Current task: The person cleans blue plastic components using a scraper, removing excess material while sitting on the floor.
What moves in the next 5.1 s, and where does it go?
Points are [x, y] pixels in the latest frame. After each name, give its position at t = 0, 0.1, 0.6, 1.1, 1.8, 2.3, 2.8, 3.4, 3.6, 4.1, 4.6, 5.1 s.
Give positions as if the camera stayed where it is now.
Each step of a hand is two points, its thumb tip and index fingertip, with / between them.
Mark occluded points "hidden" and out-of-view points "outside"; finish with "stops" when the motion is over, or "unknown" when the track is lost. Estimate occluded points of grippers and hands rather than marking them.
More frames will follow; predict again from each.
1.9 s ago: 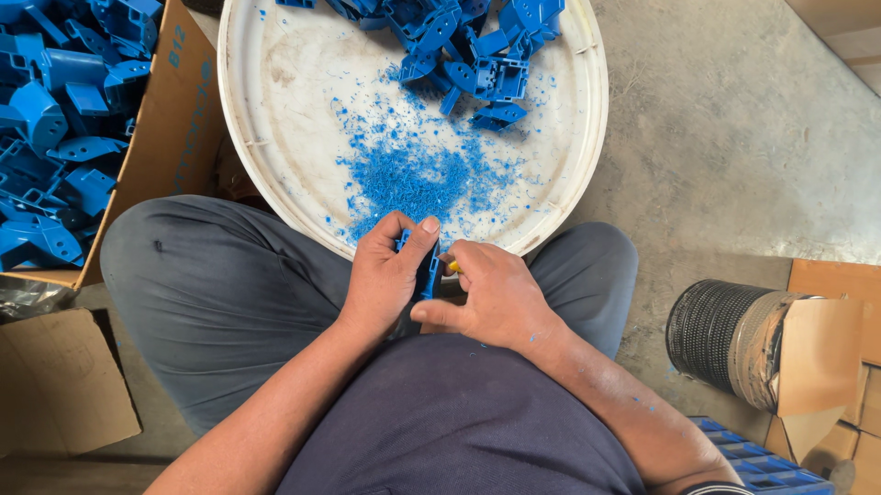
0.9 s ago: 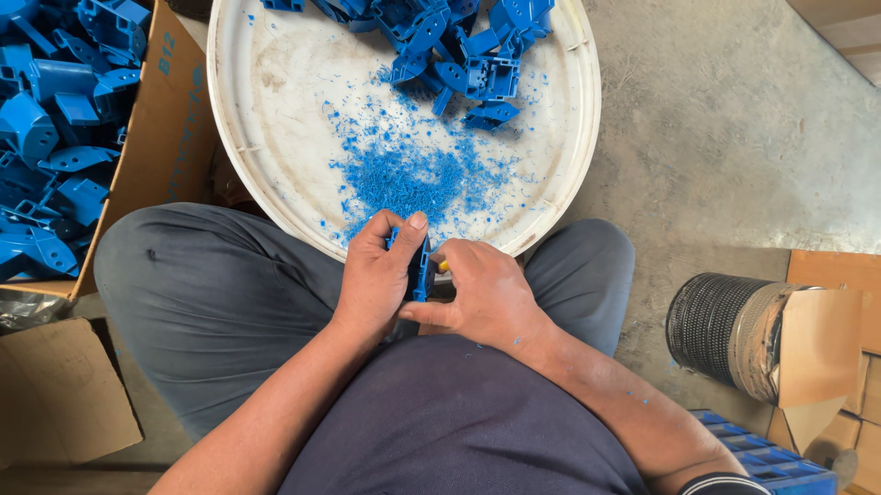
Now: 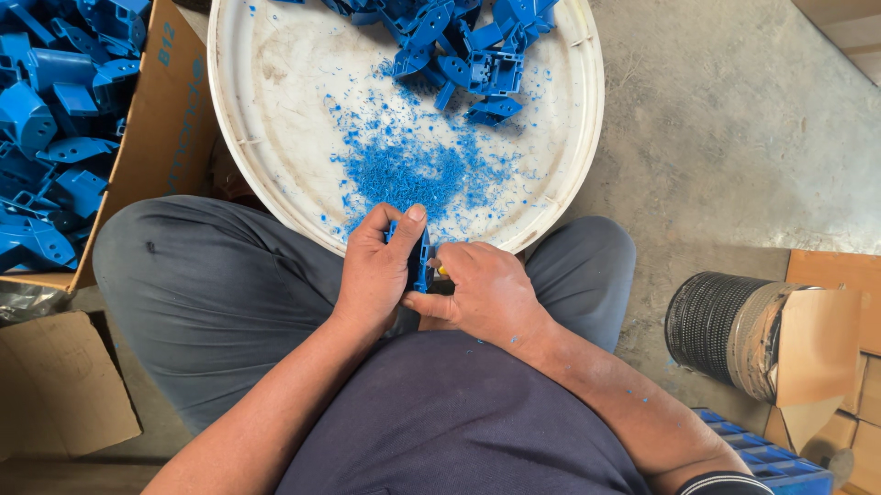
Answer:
yellow-handled scraper knife: [442, 269] [442, 271] [443, 272] [444, 273] [445, 273] [444, 279] [456, 261] [456, 271] [453, 256] [459, 260] [466, 265] [448, 261]
left hand: [417, 212]/[411, 239] [416, 212]/[411, 237] [414, 209]/[410, 236] [418, 210]/[412, 237] [419, 210]/[412, 238] [409, 205]/[407, 234] [380, 201]/[395, 219] [385, 203]/[398, 223] [388, 201]/[399, 223] [419, 210]/[420, 233] [388, 200]/[394, 228] [399, 203]/[403, 229]
right hand: [405, 306]/[451, 278] [406, 304]/[449, 278] [407, 303]/[447, 280] [405, 306]/[449, 281] [407, 305]/[457, 278] [406, 303]/[453, 287] [420, 273]/[451, 273] [424, 268]/[450, 277] [456, 248]/[454, 259] [445, 237]/[460, 242] [438, 278]/[446, 258] [418, 289]/[442, 256]

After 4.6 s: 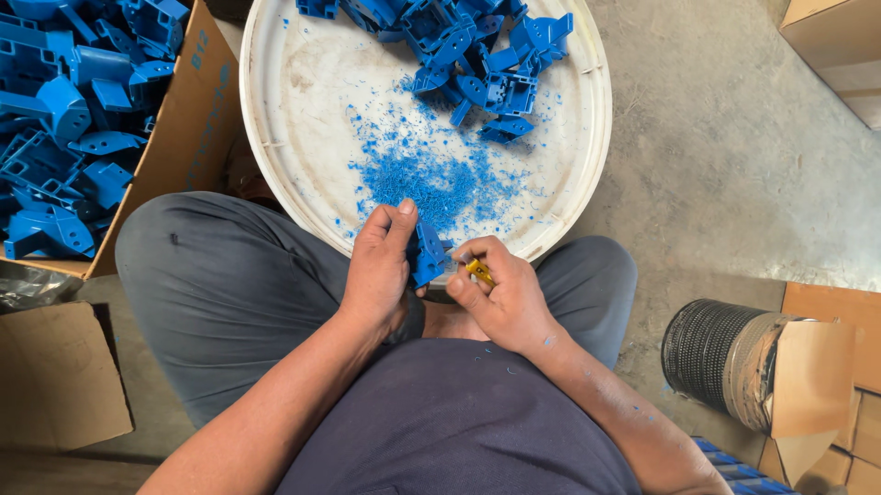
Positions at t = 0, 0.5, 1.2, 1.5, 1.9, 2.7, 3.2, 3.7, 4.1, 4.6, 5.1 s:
blue plastic component: [427, 254] [431, 259] [431, 259] [432, 259] [431, 262] [435, 260] [435, 265] [430, 262] [435, 259] [455, 237] [401, 235]
yellow-handled scraper knife: [478, 271] [460, 266] [457, 265] [457, 267] [461, 283] [474, 278] [460, 277] [459, 287] [483, 268] [496, 242] [468, 247]
left hand: [406, 204]/[408, 231] [415, 208]/[417, 233] [414, 208]/[418, 231] [417, 209]/[418, 232] [423, 211]/[421, 234] [426, 220]/[429, 218] [417, 208]/[413, 250] [407, 204]/[408, 247] [412, 207]/[420, 233] [431, 219]/[422, 209] [380, 193]/[390, 208]
right hand: [450, 281]/[458, 263] [430, 292]/[454, 262] [429, 289]/[453, 260] [424, 295]/[454, 265] [427, 295]/[465, 290] [456, 290]/[458, 282] [428, 300]/[463, 280] [428, 297]/[465, 298] [458, 272]/[462, 278] [480, 241]/[471, 249] [458, 255]/[446, 235]

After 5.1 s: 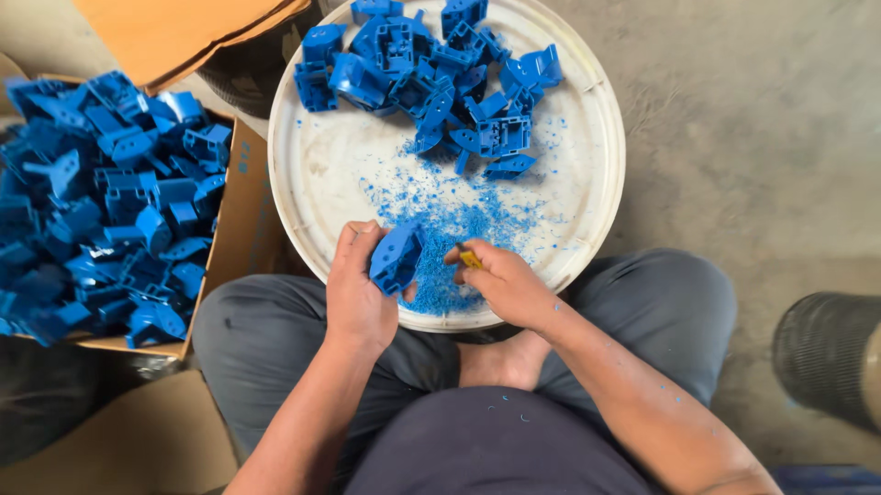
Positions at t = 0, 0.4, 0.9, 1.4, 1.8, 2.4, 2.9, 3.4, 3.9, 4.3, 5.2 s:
blue plastic component: [395, 258] [406, 247] [432, 239] [432, 231] [435, 231] [424, 227] [441, 230] [424, 231] stops
yellow-handled scraper knife: [469, 258] [446, 282] [442, 269] [427, 269] [438, 266] [451, 259] [448, 252] [443, 255] [437, 261] [428, 268] [446, 246]
left hand: [368, 225]/[380, 236] [395, 217]/[388, 223] [422, 205]/[420, 213] [423, 196]/[417, 204] [424, 196]/[421, 204] [410, 194]/[407, 200] [436, 210]/[435, 178] [419, 199]/[413, 205] [425, 210]/[419, 211] [418, 208]/[413, 209] [414, 204]/[409, 210]
right hand: [460, 268]/[447, 251] [450, 289]/[436, 293] [443, 275]/[433, 273] [439, 284]/[419, 282] [444, 289]/[431, 270] [453, 276]/[455, 277] [452, 265]/[442, 282] [454, 266]/[434, 269] [450, 272]/[428, 270] [439, 279]/[424, 286] [449, 264]/[443, 246]

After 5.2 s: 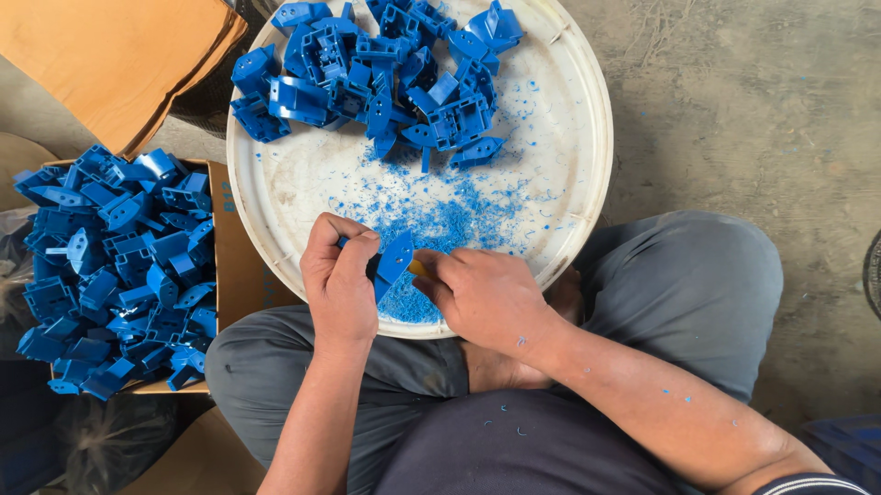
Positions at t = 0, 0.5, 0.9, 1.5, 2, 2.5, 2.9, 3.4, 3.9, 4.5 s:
blue plastic component: [388, 263] [379, 266] [382, 274] [381, 285] [363, 282] [376, 288] stops
yellow-handled scraper knife: [417, 267] [418, 278] [441, 246] [445, 227] [411, 285] [408, 290] [406, 295] [406, 287] [408, 288] [410, 279]
left hand: [368, 238]/[361, 246] [360, 240]/[353, 246] [360, 242]/[361, 249] [412, 286]/[378, 243] [402, 322]/[383, 261] [409, 326]/[400, 272] [412, 328]/[402, 276] [423, 306]/[397, 270] [425, 304]/[395, 267] [431, 292]/[385, 260]
right hand: [418, 286]/[420, 265] [424, 294]/[434, 293] [431, 270]/[434, 279] [440, 243]/[423, 237] [421, 295]/[412, 281] [418, 301]/[424, 285] [416, 308]/[421, 286] [428, 299]/[418, 275] [431, 301]/[420, 280] [435, 293]/[417, 271]

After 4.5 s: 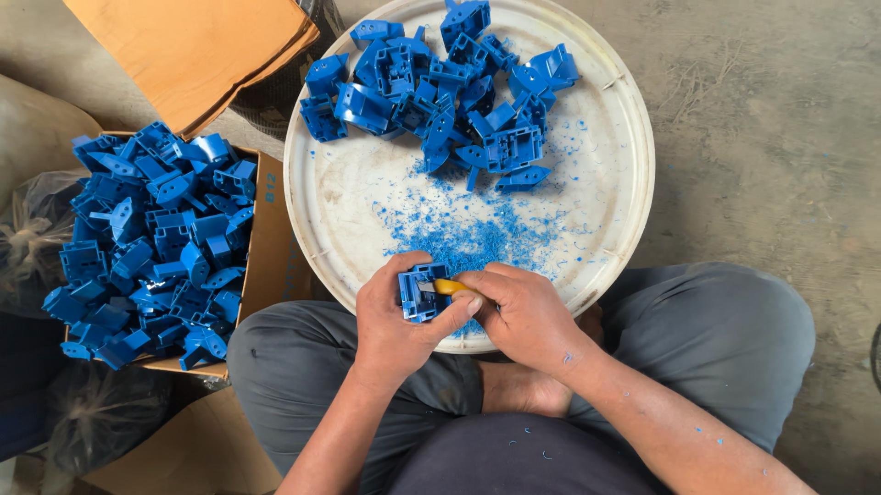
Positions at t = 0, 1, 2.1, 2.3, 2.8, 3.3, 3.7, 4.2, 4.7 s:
left hand: [473, 300]/[431, 263] [460, 320]/[434, 270] [461, 320]/[437, 271] [461, 320]/[437, 271] [458, 312]/[433, 270] [455, 304]/[429, 263] [447, 305]/[435, 266] stops
right hand: [471, 303]/[457, 279] [458, 305]/[458, 292] [457, 303]/[461, 293] [458, 304]/[460, 292] [459, 304]/[460, 290] [462, 288]/[464, 293] [462, 290]/[475, 298] stops

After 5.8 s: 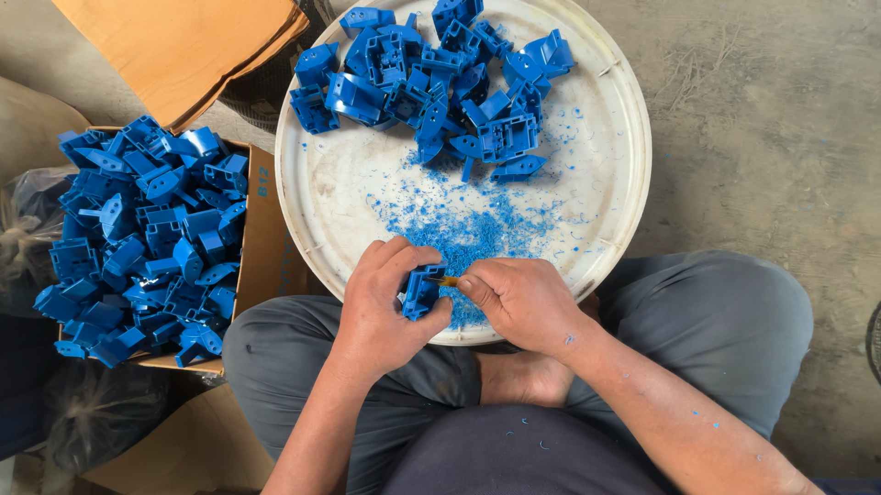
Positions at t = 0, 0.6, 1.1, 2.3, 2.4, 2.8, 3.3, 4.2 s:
left hand: [445, 300]/[436, 263] [449, 299]/[430, 260] [468, 287]/[432, 256] [470, 286]/[434, 248] [465, 288]/[430, 247] [468, 304]/[436, 257] stops
right hand: [457, 283]/[474, 291] [456, 289]/[451, 264] [468, 285]/[458, 263] [466, 278]/[467, 283] [467, 275]/[466, 274] [464, 279]/[464, 271] [464, 290]/[457, 264] [463, 289]/[456, 265]

